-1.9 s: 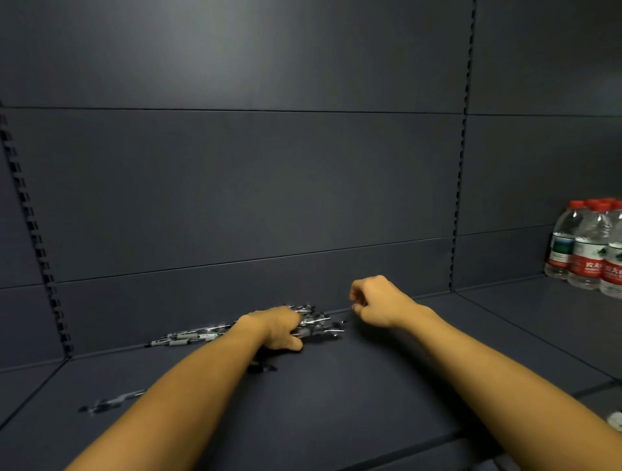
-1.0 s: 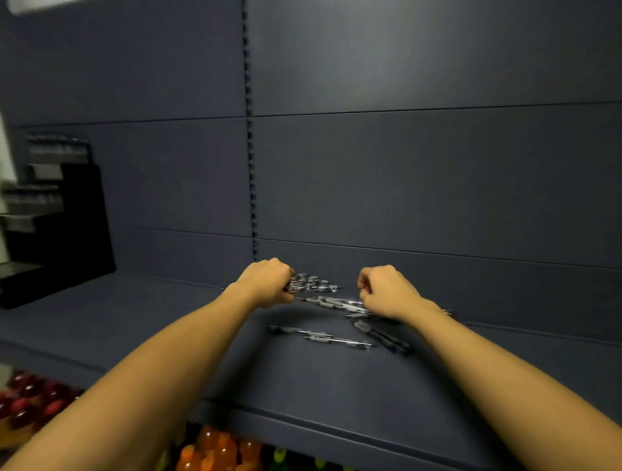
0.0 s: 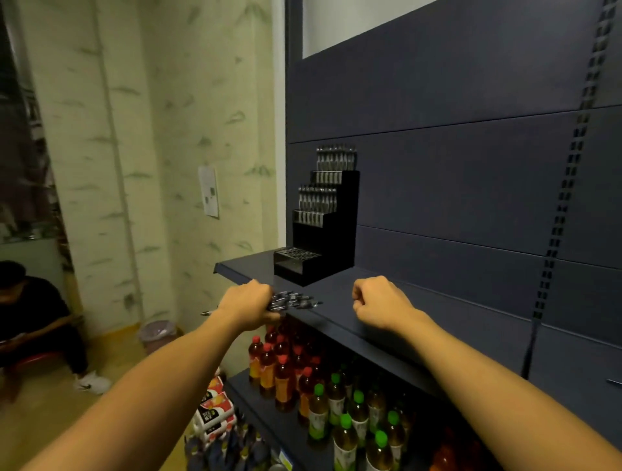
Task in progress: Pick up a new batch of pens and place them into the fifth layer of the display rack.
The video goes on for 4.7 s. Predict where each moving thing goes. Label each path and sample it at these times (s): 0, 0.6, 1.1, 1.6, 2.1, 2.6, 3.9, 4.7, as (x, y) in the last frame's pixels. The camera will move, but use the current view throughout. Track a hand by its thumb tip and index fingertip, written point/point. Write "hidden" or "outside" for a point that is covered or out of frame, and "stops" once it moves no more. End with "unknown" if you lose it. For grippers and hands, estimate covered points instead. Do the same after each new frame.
bunch of black gel pens: (286, 301) (257, 260) (279, 248) (282, 239) (274, 223) (279, 212) (287, 199) (285, 203)
black gel pen: hidden hidden hidden hidden (256, 210) (276, 183) (292, 194) (291, 195)
left hand: (279, 312)/(266, 306) (251, 267)/(243, 264) (268, 255)/(263, 252) (277, 247)/(270, 242) (273, 231)/(273, 230) (285, 216)/(277, 221) (286, 210)/(285, 207) (282, 215)/(279, 209)
right hand: (359, 301)/(358, 301) (305, 257)/(304, 258) (301, 248)/(299, 244) (290, 240)/(292, 235) (277, 217)/(281, 216) (303, 174)/(303, 174) (309, 191)/(319, 196) (308, 196)/(319, 202)

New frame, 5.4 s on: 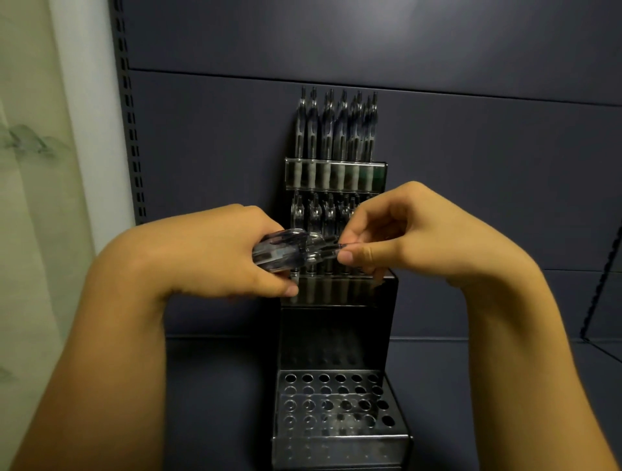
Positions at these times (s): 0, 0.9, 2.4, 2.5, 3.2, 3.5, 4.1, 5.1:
bunch of black gel pens: (287, 251) (297, 316) (310, 349) (308, 345) (318, 329) (318, 327) (309, 326) (311, 325)
black gel pen: (326, 251) (388, 217) (361, 240) stops
black gel pen: hidden hidden hidden hidden (344, 314) (346, 310) (350, 307) (387, 205)
left hand: (300, 289)/(282, 276) (332, 334)/(301, 353) (332, 364)/(303, 383) (333, 360)/(309, 375) (345, 341)/(323, 348) (340, 342)/(319, 349) (329, 338)/(312, 356) (325, 335)/(302, 355)
right hand: (338, 256)/(347, 252) (432, 182)/(421, 181) (348, 310)/(350, 300) (343, 348)/(337, 320) (349, 323)/(350, 304) (349, 312)/(353, 298) (369, 300)/(348, 271) (385, 180)/(402, 179)

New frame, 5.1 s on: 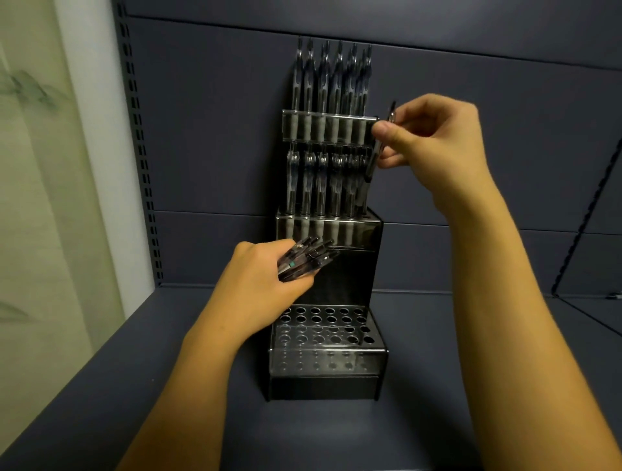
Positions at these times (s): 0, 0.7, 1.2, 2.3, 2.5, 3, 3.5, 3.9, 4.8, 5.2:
bunch of black gel pens: (304, 258) (302, 261) (301, 263) (300, 267) (300, 267) (293, 268) (288, 279) (283, 277) (254, 279) (251, 286)
black gel pen: (376, 153) (385, 158) (384, 160) (368, 190) (367, 196) (362, 197) stops
black gel pen: hidden hidden hidden hidden hidden hidden (299, 283) (296, 279) (295, 264) (288, 275)
left hand: (317, 268)/(296, 282) (312, 272)/(295, 283) (310, 274)/(294, 284) (309, 276)/(295, 284) (308, 278)/(293, 286) (304, 279)/(289, 286) (294, 286)/(271, 292) (291, 283)/(267, 292) (269, 290)/(238, 309) (264, 298)/(238, 313)
right hand: (374, 127)/(390, 127) (387, 122)/(397, 126) (387, 123)/(398, 129) (361, 165)/(375, 166) (361, 175)/(376, 179) (343, 225)/(343, 234) (292, 292)/(304, 284) (287, 291)/(293, 282) (296, 244)/(307, 241) (279, 252)/(298, 255)

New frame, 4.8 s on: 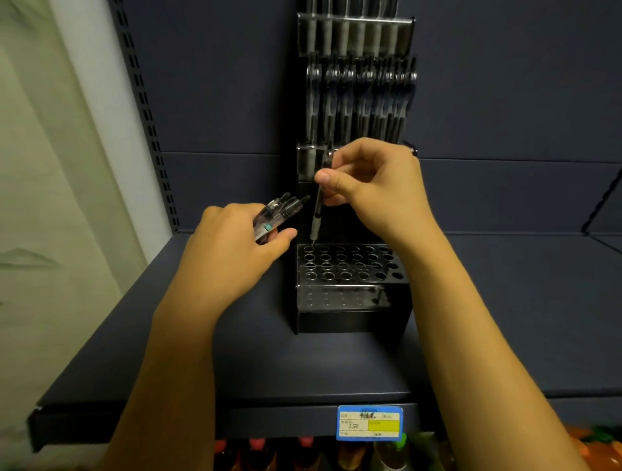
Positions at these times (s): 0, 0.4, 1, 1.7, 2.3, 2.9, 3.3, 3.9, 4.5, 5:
bunch of black gel pens: (277, 216) (274, 223) (273, 227) (285, 232) (281, 230) (278, 235) (279, 237) (281, 243) (281, 240) (279, 235)
black gel pen: (320, 199) (312, 211) (309, 227) stops
black gel pen: hidden hidden hidden (313, 211) (358, 166) (330, 206) (325, 228) stops
black gel pen: hidden hidden hidden hidden hidden hidden hidden (286, 235) (292, 217) (351, 167)
left hand: (293, 227)/(263, 246) (288, 236)/(263, 251) (289, 238)/(264, 252) (302, 238)/(286, 249) (297, 235)/(273, 257) (291, 238)/(272, 258) (293, 240)/(275, 259) (300, 242)/(291, 251) (297, 235)/(281, 255) (294, 238)/(272, 257)
right hand: (321, 176)/(332, 173) (301, 187)/(321, 190) (296, 228)/(317, 226) (333, 200)/(331, 196) (375, 139)/(377, 132) (330, 178)/(340, 173) (316, 206)/(329, 204) (287, 226)/(313, 237) (301, 191)/(312, 210) (370, 140)/(371, 141)

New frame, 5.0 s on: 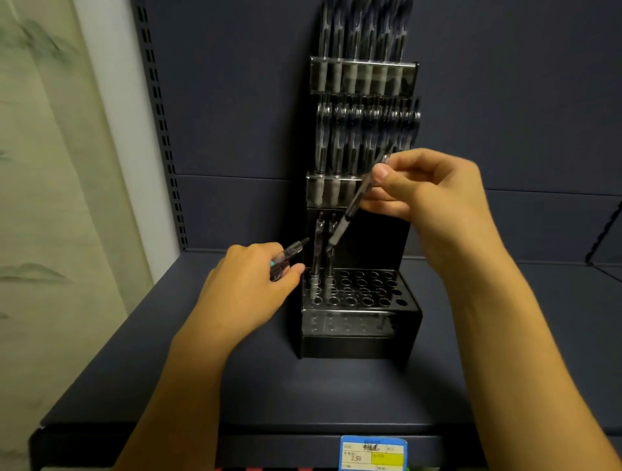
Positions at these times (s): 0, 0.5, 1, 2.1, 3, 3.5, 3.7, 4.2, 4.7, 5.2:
bunch of black gel pens: (286, 258) (287, 259) (289, 264) (285, 271) hidden hidden hidden hidden hidden hidden
black gel pen: (358, 198) (355, 225) (346, 253) (351, 252) stops
black gel pen: hidden hidden hidden (317, 249) (381, 224) (366, 244) (365, 251) stops
black gel pen: hidden hidden hidden hidden (286, 272) (288, 275) (288, 275) (291, 275) (302, 277) (314, 262)
left hand: (301, 262)/(279, 280) (303, 265)/(281, 282) (304, 269)/(282, 286) (311, 264)/(285, 285) (314, 272)/(292, 285) (316, 276)/(294, 287) (317, 278)/(295, 289) (323, 282)/(304, 282) (323, 288)/(318, 268) (324, 285)/(315, 277)
right hand: (376, 173)/(376, 173) (362, 194)/(366, 194) (339, 238)/(352, 239) (343, 241)/(343, 232) (382, 195)/(384, 194) (357, 227)/(374, 218) (356, 235)/(377, 230) (340, 253)/(362, 257) (301, 282)/(304, 272) (319, 272)/(315, 256)

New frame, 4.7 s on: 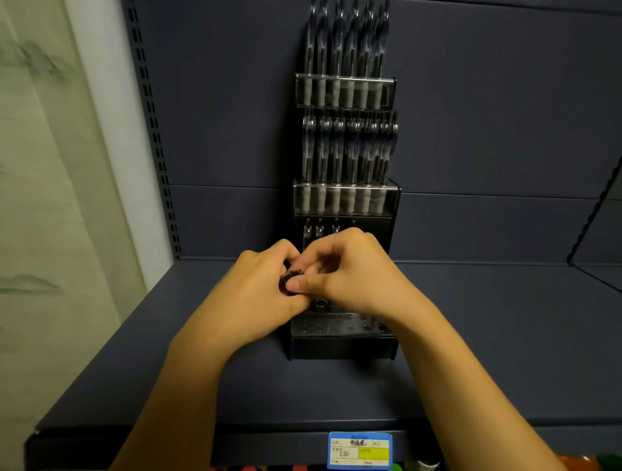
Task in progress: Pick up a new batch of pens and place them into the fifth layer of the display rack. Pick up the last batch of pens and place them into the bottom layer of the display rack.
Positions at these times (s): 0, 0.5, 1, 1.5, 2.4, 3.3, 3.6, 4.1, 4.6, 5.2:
black gel pen: (290, 281) (302, 266) (382, 215) (373, 232) (368, 255) (373, 256) (373, 256) (373, 256) hidden hidden
left hand: (310, 291)/(306, 271) (311, 288)/(302, 281) (303, 276)/(290, 284) (306, 276)/(293, 284) (272, 261)/(258, 268) (313, 305)/(285, 321) (424, 319)/(408, 325) outside outside outside
right hand: (289, 285)/(292, 276) (306, 275)/(301, 260) (392, 183)/(393, 179) (372, 201)/(379, 197) (351, 245)/(386, 257) (408, 322)/(425, 329) (509, 342)/(512, 325) outside outside outside

